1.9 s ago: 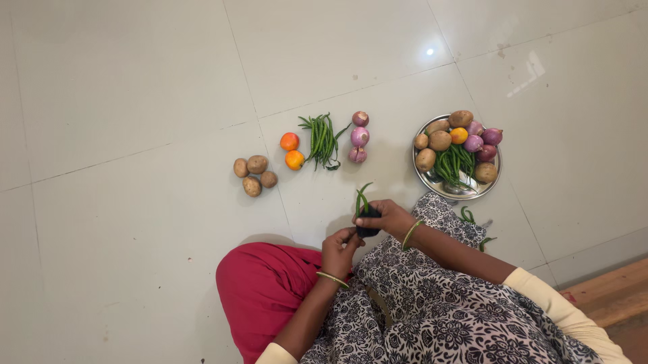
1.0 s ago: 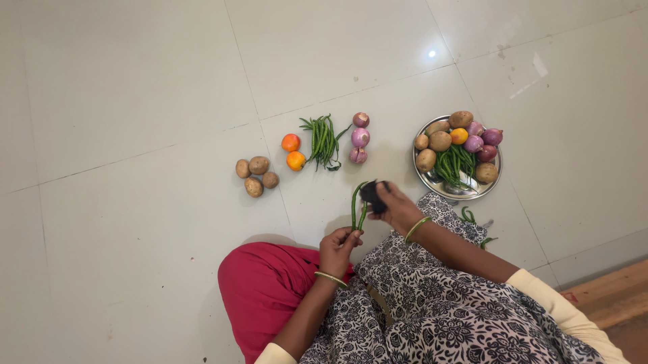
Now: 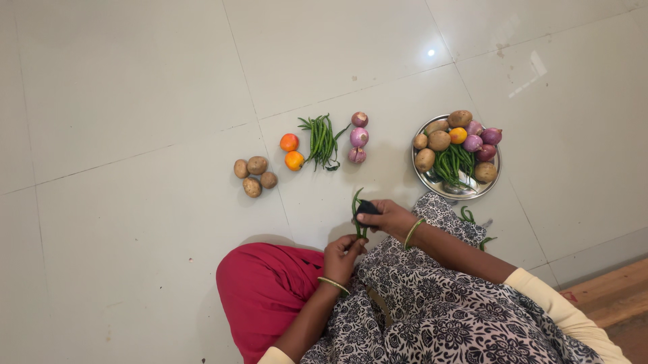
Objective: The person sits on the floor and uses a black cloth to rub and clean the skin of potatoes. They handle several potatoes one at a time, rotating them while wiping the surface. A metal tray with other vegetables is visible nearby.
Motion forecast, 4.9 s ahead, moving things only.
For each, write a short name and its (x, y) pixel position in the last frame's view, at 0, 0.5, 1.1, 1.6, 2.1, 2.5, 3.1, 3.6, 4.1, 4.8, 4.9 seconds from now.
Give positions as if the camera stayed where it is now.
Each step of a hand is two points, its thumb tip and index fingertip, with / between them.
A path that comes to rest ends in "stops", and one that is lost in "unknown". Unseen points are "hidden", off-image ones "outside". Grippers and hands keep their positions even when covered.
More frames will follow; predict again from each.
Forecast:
black cloth: (368, 211) (368, 212) (366, 217) (374, 204) (397, 196) (395, 198) (393, 198) (392, 200) (391, 201) stops
pair of green chilies: (358, 214) (358, 213) (355, 205) (365, 227) (330, 177) (315, 140) (318, 137) (317, 141) (316, 142) hidden hidden
left hand: (362, 241)/(365, 241) (362, 240)/(365, 239) (358, 236)/(362, 239) (364, 249)/(365, 247) (328, 198)/(328, 197) (318, 153)/(313, 155) (321, 150)/(316, 153) (319, 154)/(313, 157) (318, 158)/(309, 156) (307, 197)/(306, 191) (301, 201)/(300, 198)
right hand: (360, 218)/(358, 219) (360, 221)/(359, 219) (359, 227)/(356, 225) (365, 210)/(361, 209) (387, 195)/(386, 195) (386, 199)/(384, 199) (383, 200)/(382, 201) (382, 202)/(381, 202) (381, 203)/(381, 203) (378, 208)/(379, 212) (375, 206)/(379, 212)

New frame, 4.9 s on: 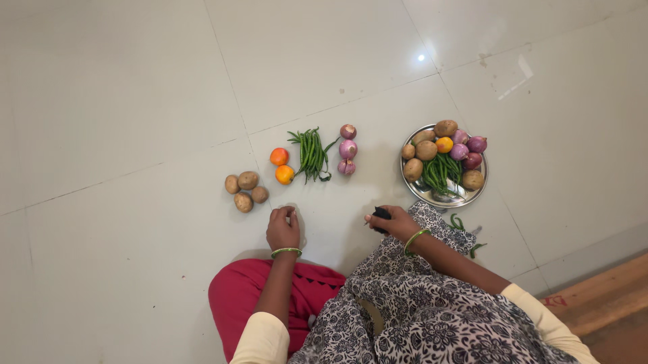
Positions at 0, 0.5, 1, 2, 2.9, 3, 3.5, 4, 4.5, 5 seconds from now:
black cloth: (381, 217) (414, 191) (408, 185) (336, 232) (360, 209) (356, 204) (346, 212) (332, 222) (341, 217) (336, 216)
oval light brown potato: (413, 169) (413, 169) (413, 169) (317, 230) (310, 222) (312, 221) (318, 226) (326, 231) (323, 220) (333, 232)
left hand: (294, 214)/(293, 210) (296, 218)/(295, 218) (305, 224)/(303, 222) (310, 218)/(320, 217) (311, 218)/(315, 217) (312, 218)/(318, 218) (315, 221)/(320, 216) (320, 226)/(322, 222) (315, 222)/(317, 212) (325, 235)/(326, 219)
right hand: (367, 218)/(371, 223) (410, 192)/(416, 173) (408, 188)/(403, 173) (334, 239)/(324, 227) (355, 212)/(354, 204) (350, 209)/(348, 202) (347, 213)/(349, 201) (333, 224)/(327, 215) (339, 218)/(336, 212) (337, 217)/(329, 212)

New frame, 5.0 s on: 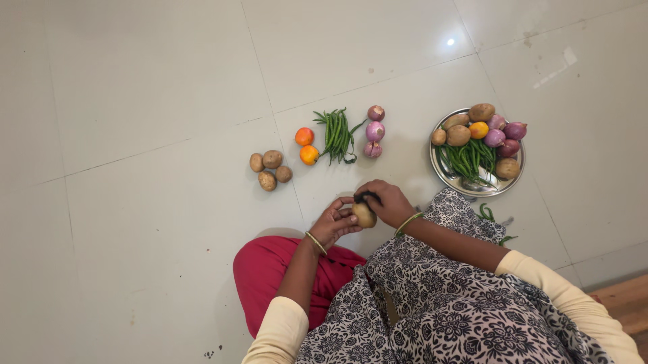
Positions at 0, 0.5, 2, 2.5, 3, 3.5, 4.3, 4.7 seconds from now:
oval light brown potato: (362, 213) (345, 196) (359, 216) (353, 207) (349, 204) (354, 207) (360, 214) (354, 207)
left hand: (354, 217)/(355, 201) (336, 200)/(336, 189) (355, 219)/(355, 203) (347, 213)/(348, 197) (347, 208)/(344, 197) (350, 214)/(350, 198) (356, 222)/(356, 203) (351, 214)/(347, 200)
right hand: (367, 199)/(359, 194) (366, 204)/(360, 184) (368, 203)/(361, 192) (372, 198)/(372, 189) (363, 211)/(355, 195) (367, 202)/(361, 194) (368, 202)/(364, 199) (365, 211)/(362, 200)

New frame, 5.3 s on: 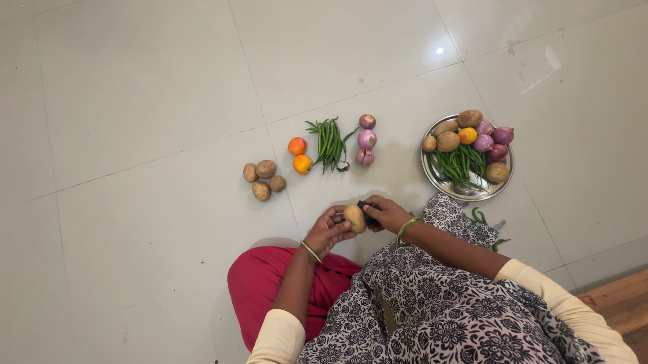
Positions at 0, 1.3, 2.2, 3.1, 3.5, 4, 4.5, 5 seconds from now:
oval light brown potato: (354, 218) (350, 214) (346, 210) (353, 216) (323, 200) (226, 104) (345, 229) (345, 223)
left hand: (349, 224)/(350, 210) (346, 221)/(345, 204) (341, 214)/(340, 203) (343, 218)/(348, 206) (313, 206)/(318, 195) (215, 115)/(232, 94) (348, 227)/(352, 221) (344, 220)/(340, 220)
right hand: (365, 208)/(363, 209) (362, 217)/(358, 203) (362, 217)/(359, 203) (365, 211)/(362, 202) (364, 216)/(361, 207) (366, 217)/(363, 209) (365, 218)/(361, 210) (370, 205)/(369, 194)

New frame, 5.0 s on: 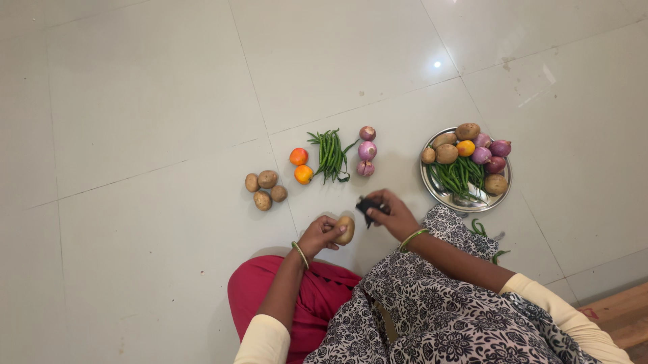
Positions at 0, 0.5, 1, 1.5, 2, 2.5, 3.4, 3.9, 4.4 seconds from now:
black cloth: (371, 209) (360, 208) (360, 221) (361, 224) (366, 223) stops
oval light brown potato: (344, 230) (336, 220) (348, 229) (348, 224) (357, 240) (348, 229) (349, 229) (348, 225) (361, 239)
left hand: (342, 227)/(339, 227) (332, 219)/(333, 211) (345, 227)/(351, 224) (345, 226)/(345, 218) (356, 243)/(360, 226) (348, 231)/(355, 224) (349, 229)/(348, 223) (347, 227)/(345, 218) (361, 245)/(358, 230)
right hand: (369, 212)/(368, 201) (361, 213)/(358, 200) (361, 230)/(356, 216) (360, 229)/(360, 219) (363, 227)/(362, 220) (360, 228)/(360, 220) (360, 229)/(359, 219) (363, 222)/(365, 221) (364, 226)/(365, 219)

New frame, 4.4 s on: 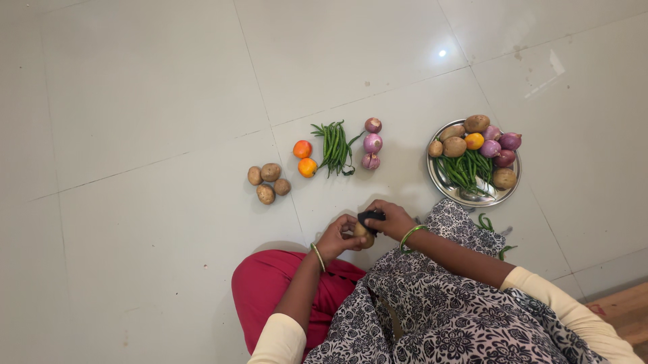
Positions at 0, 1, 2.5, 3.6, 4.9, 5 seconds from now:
oval light brown potato: (363, 235) (350, 218) (359, 228) (357, 221) (353, 216) (352, 215)
left hand: (363, 240)/(360, 226) (349, 222)/(348, 213) (358, 233)/(363, 219) (348, 226)/(355, 208) (347, 225)/(348, 203) (347, 224)/(347, 202)
right hand: (367, 222)/(367, 215) (366, 217)/(368, 215) (366, 216)/(366, 213) (366, 211)/(366, 208) stops

